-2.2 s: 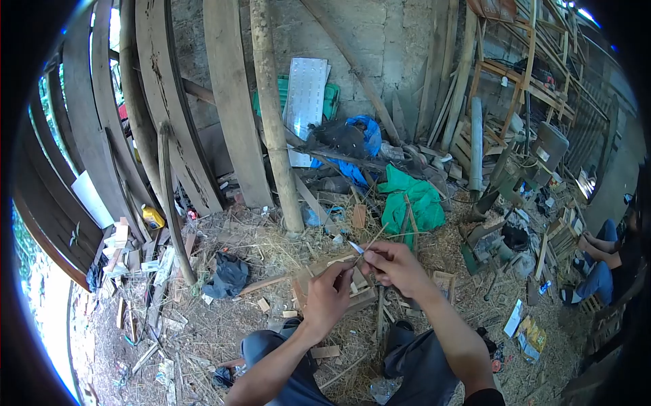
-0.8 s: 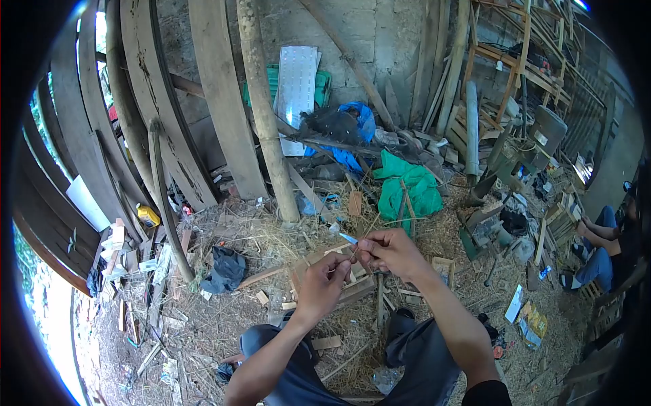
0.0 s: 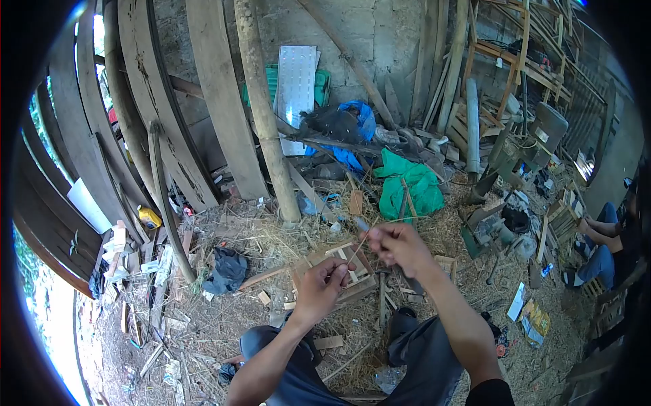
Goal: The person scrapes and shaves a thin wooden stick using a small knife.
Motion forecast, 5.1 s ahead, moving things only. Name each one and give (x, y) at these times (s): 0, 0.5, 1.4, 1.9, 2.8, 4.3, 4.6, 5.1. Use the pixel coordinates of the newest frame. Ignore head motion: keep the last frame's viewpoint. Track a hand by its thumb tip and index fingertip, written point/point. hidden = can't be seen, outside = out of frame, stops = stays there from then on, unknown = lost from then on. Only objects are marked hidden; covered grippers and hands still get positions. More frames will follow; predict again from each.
small knife: (363, 225) (372, 226) (365, 233) (373, 221) (353, 238) (356, 251) (357, 249) (352, 251)
left hand: (345, 268)/(353, 268) (341, 263)/(346, 261) (338, 264)/(346, 265) (352, 268)/(358, 270) (346, 262)/(354, 264) (350, 275)/(357, 254) stops
right hand: (371, 234)/(363, 241) (381, 226)/(371, 236) (374, 237)/(365, 238) (385, 224)/(376, 230) (364, 241)/(362, 251) (367, 258)/(352, 243) (370, 255)/(360, 249) (364, 257)/(354, 248)

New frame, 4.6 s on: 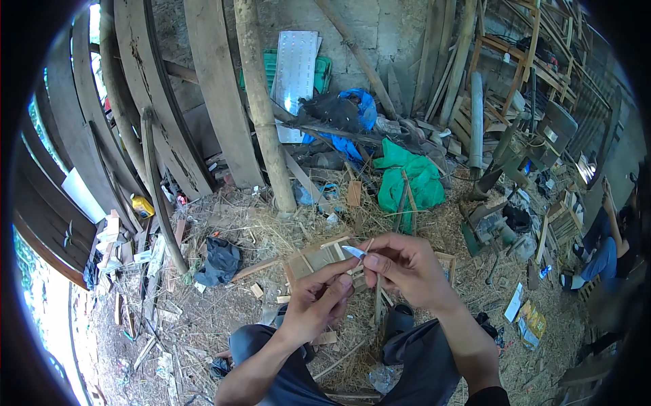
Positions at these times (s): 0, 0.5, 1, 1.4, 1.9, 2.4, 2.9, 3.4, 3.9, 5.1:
small knife: (355, 252) (349, 254) (362, 248) (409, 197) (364, 238) (364, 228) (352, 250) (364, 225) (347, 253) (356, 240)
left hand: (344, 279)/(357, 258) (342, 273)/(353, 256) (350, 279)/(359, 259) (348, 278)/(357, 260) (349, 277)/(353, 264) (352, 275)/(358, 264) (347, 271)/(352, 270) (351, 270)/(359, 272) (345, 269)/(347, 265) (347, 275)/(345, 270)
right hand: (369, 260)/(358, 252) (362, 262)/(351, 251) (374, 256)/(364, 250) (405, 213)/(401, 209) (376, 248)/(362, 232) (375, 234)/(368, 238) (363, 260)/(351, 255) (380, 229)/(375, 237) (360, 260)/(350, 257) (371, 244)/(360, 248)

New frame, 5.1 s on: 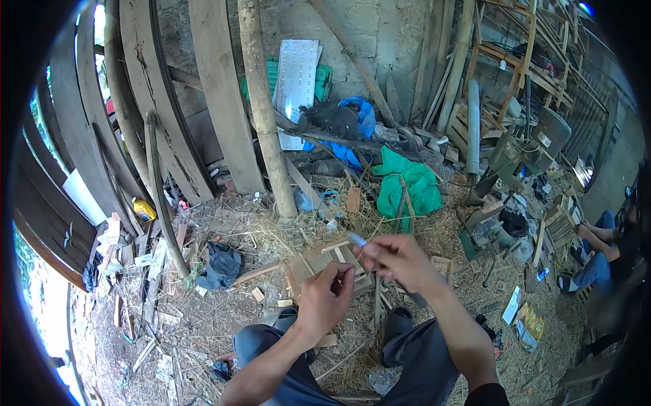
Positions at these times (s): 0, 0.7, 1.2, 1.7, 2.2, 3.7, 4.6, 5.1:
small knife: (358, 241) (370, 230) (371, 227) (379, 224) (371, 219) (346, 251) (349, 248) (354, 240)
thin wooden stick: (358, 261) (358, 251) (364, 255) (354, 240) (363, 250) (360, 239) stops
left hand: (350, 274)/(348, 269) (346, 274)/(342, 271) (351, 278)/(350, 275) (338, 266)/(335, 267) (346, 270)/(345, 273) (341, 264)/(345, 269) (342, 265)/(347, 270) (345, 266)/(350, 273)
right hand: (372, 244)/(362, 248) (382, 236)/(372, 238) (381, 234)/(373, 240) (388, 230)/(377, 229) (383, 227)/(374, 230) (358, 256)/(348, 258) (362, 253)/(351, 255) (364, 251)/(356, 257)

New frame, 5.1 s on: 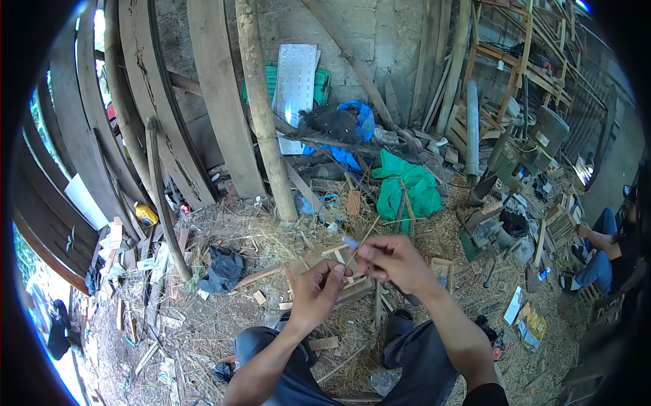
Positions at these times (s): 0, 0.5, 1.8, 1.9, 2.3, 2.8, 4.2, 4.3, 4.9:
small knife: (351, 243) (347, 250) (370, 225) (364, 236) (356, 248) (365, 233) (361, 235) (348, 256) (364, 237)
right hand: (361, 253)/(353, 259) (358, 256)/(352, 263) (377, 239)/(365, 242) (377, 243)/(365, 246) (370, 249)/(360, 250) (378, 237)/(366, 243) (370, 241)/(365, 253) (364, 253)/(360, 263) (372, 246)/(361, 251)

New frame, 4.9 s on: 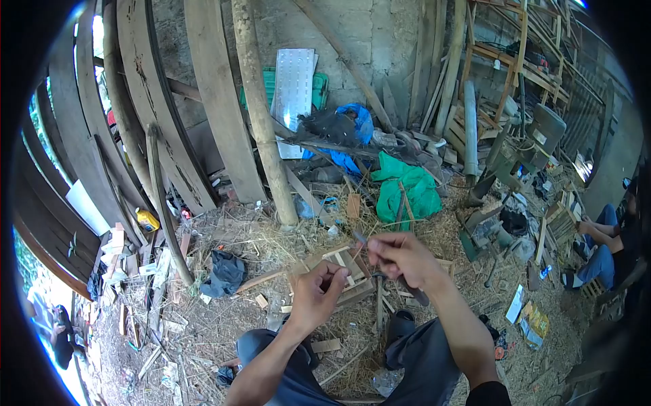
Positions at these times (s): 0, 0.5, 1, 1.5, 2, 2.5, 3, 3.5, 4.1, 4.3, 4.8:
small knife: (361, 239) (368, 229) (365, 239) (379, 224) (365, 231) (342, 253) (343, 252) (362, 227) (357, 245) (370, 239) (383, 219)
right hand: (370, 247)/(359, 252) (378, 236)/(367, 238) (378, 240)/(366, 244) (389, 229)/(374, 226) (376, 234)/(366, 245) (353, 261)/(344, 263) (355, 255)/(348, 260) (363, 244)/(358, 252) (373, 242)/(364, 251) (379, 237)/(369, 242) (388, 230)/(376, 233)

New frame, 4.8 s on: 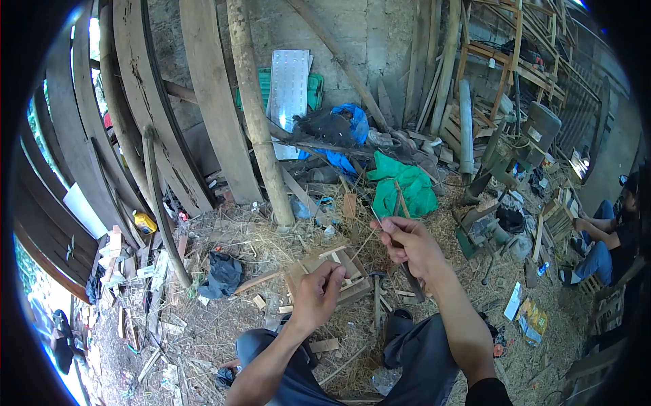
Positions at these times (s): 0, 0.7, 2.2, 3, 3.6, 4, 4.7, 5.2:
small knife: (377, 217) (359, 234) (352, 239) (362, 226) (390, 206) (350, 239) (368, 220) (424, 189)
right hand: (383, 228)/(371, 232) (370, 239)/(361, 244) (363, 244)/(353, 246) (370, 236)/(360, 241) (400, 210)/(388, 213) (360, 247)/(351, 253) (380, 224)/(368, 228) (425, 195)/(415, 193)

